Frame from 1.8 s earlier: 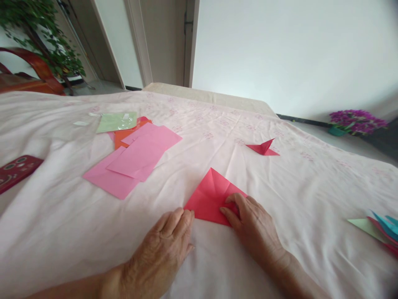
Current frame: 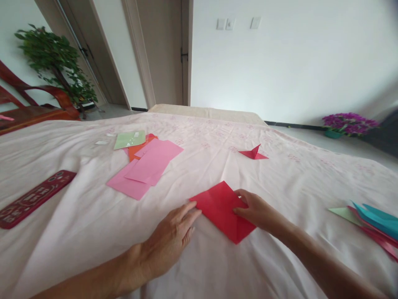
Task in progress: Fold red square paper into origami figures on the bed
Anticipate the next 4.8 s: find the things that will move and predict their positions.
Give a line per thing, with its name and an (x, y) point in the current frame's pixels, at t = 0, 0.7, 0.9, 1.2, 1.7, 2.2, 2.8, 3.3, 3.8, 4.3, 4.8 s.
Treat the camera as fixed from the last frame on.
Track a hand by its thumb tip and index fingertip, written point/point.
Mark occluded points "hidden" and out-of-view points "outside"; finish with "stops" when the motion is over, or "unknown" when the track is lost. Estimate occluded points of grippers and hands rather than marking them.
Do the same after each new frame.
red square origami paper: (225, 211) (234, 215) (228, 211) (226, 219) (231, 219) (226, 218) (226, 219) (226, 219) (227, 219) (226, 219) (230, 220)
left hand: (190, 227)/(202, 212) (198, 237)/(207, 211) (199, 240)/(210, 213) (197, 240)/(209, 213) (196, 237)/(210, 211) (202, 238)/(210, 211) (200, 237)/(208, 212) (201, 236)/(204, 209) (197, 235)/(202, 208) (199, 236)/(203, 208) (204, 234)/(205, 201)
right hand: (237, 209)/(231, 200) (228, 190)/(230, 176) (224, 198)/(234, 174) (229, 206)/(222, 194) (234, 203)/(228, 196) (234, 212)/(220, 208) (233, 213)/(219, 207) (235, 213)/(220, 208) (235, 213)/(220, 208) (233, 216)/(220, 206) (236, 209)/(222, 203)

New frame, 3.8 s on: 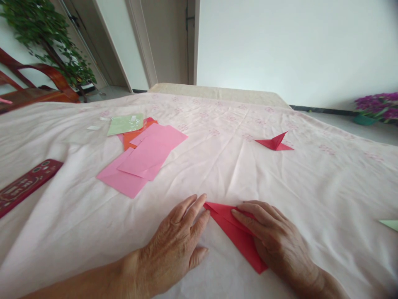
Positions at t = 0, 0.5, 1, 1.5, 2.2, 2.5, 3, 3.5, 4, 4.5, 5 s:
red square origami paper: (243, 232) (241, 232) (247, 234) (245, 232) (246, 227) (247, 227) (246, 224) (246, 225) (247, 224) (249, 225) (250, 220)
left hand: (203, 247)/(210, 214) (206, 250)/(211, 213) (211, 248)/(214, 205) (215, 240)/(215, 209) (215, 242)/(217, 209) (215, 241)/(216, 211) (216, 239)/(218, 208) (217, 237)/(216, 206) stops
right hand: (254, 224)/(233, 215) (250, 227)/(234, 212) (256, 219)/(236, 208) (253, 220)/(236, 208) (254, 221)/(241, 217) (253, 213)/(240, 206) (248, 204)/(242, 199) (252, 211)/(241, 200) (255, 216)/(244, 205) (269, 211)/(249, 209) (224, 236)/(223, 208)

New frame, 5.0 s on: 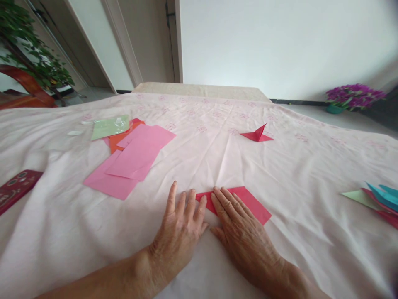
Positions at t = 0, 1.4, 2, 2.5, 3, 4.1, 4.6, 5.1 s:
red square origami paper: (236, 206) (237, 204) (236, 205) (235, 206) (236, 205) (236, 209) (236, 209) (229, 230)
left hand: (207, 222)/(205, 198) (198, 214)/(200, 193) (190, 215)/(201, 204) (205, 207)/(208, 205) (207, 203)/(215, 198) (201, 217)/(212, 203) (180, 220)/(193, 200) (197, 247)/(226, 236)
right hand: (215, 223)/(212, 198) (220, 213)/(211, 195) (228, 218)/(220, 198) (234, 211)/(227, 193) (239, 211)/(223, 195) (257, 206)/(241, 187) (246, 237)/(249, 208) (241, 272)/(223, 254)

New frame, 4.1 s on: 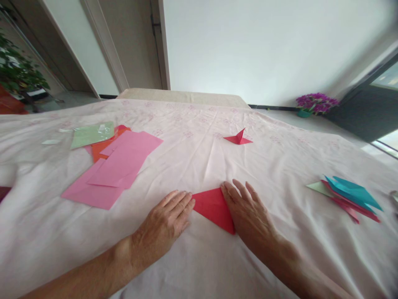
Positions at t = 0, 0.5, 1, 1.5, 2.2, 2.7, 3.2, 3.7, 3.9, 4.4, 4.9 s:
red square origami paper: (219, 207) (218, 207) (211, 226) (208, 220) (201, 212) (199, 207) (199, 206) (198, 198) (198, 194) (199, 197) (200, 201)
left hand: (187, 218)/(197, 204) (167, 223)/(179, 202) (182, 247)/(207, 230) (182, 239)/(195, 238) (165, 203)/(173, 206) (162, 212)/(171, 211) (165, 218)/(173, 212) (161, 211)/(168, 205) (163, 211)/(169, 207) (162, 212)/(170, 208) (157, 213)/(165, 204)
right hand: (237, 202)/(223, 187) (228, 232)/(230, 205) (222, 263)/(206, 249) unknown

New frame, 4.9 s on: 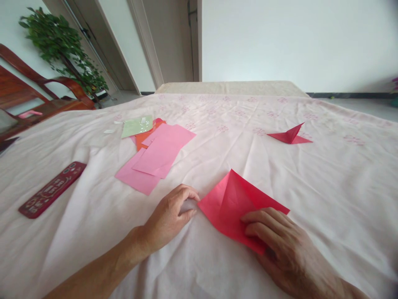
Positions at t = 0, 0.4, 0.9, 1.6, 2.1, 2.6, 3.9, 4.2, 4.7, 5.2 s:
red square origami paper: (239, 209) (239, 203) (238, 202) (242, 201) (241, 201) (240, 200) (242, 201) (241, 201) (241, 201) (245, 199)
left hand: (191, 210)/(199, 204) (196, 207)/(202, 205) (194, 207)/(202, 205) (199, 206)/(200, 205) (197, 204)/(202, 204) (201, 200)/(202, 204) (202, 200)/(200, 203) (202, 201)/(200, 203) (202, 200)/(201, 200) (204, 203)/(216, 207)
right hand: (256, 238)/(248, 240) (250, 228)/(243, 231) (249, 217)/(258, 232) (250, 216)/(259, 228) (249, 216)/(257, 227) (250, 216)/(259, 227) (252, 214)/(264, 228) (251, 213)/(266, 225) (251, 212)/(263, 221) (244, 225)/(228, 215)

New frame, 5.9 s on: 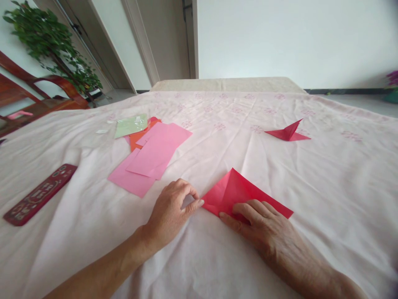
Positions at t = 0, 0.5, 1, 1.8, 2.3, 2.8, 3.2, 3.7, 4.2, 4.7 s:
left hand: (200, 200)/(197, 201) (195, 202)/(195, 203) (186, 205)/(189, 204) (194, 206)/(195, 206) (190, 207)/(193, 207) (187, 207)/(192, 207) (184, 208)/(192, 209) (185, 208)/(192, 209) (172, 201)/(189, 203) (196, 223)/(207, 215)
right hand: (236, 229)/(221, 219) (240, 226)/(224, 223) (227, 219)/(203, 207) (222, 215)/(206, 209) (219, 215)/(201, 212) (217, 220)/(199, 213) (216, 220)/(198, 216) (216, 219)/(193, 217) (214, 224)/(199, 223) (219, 229)/(202, 224)

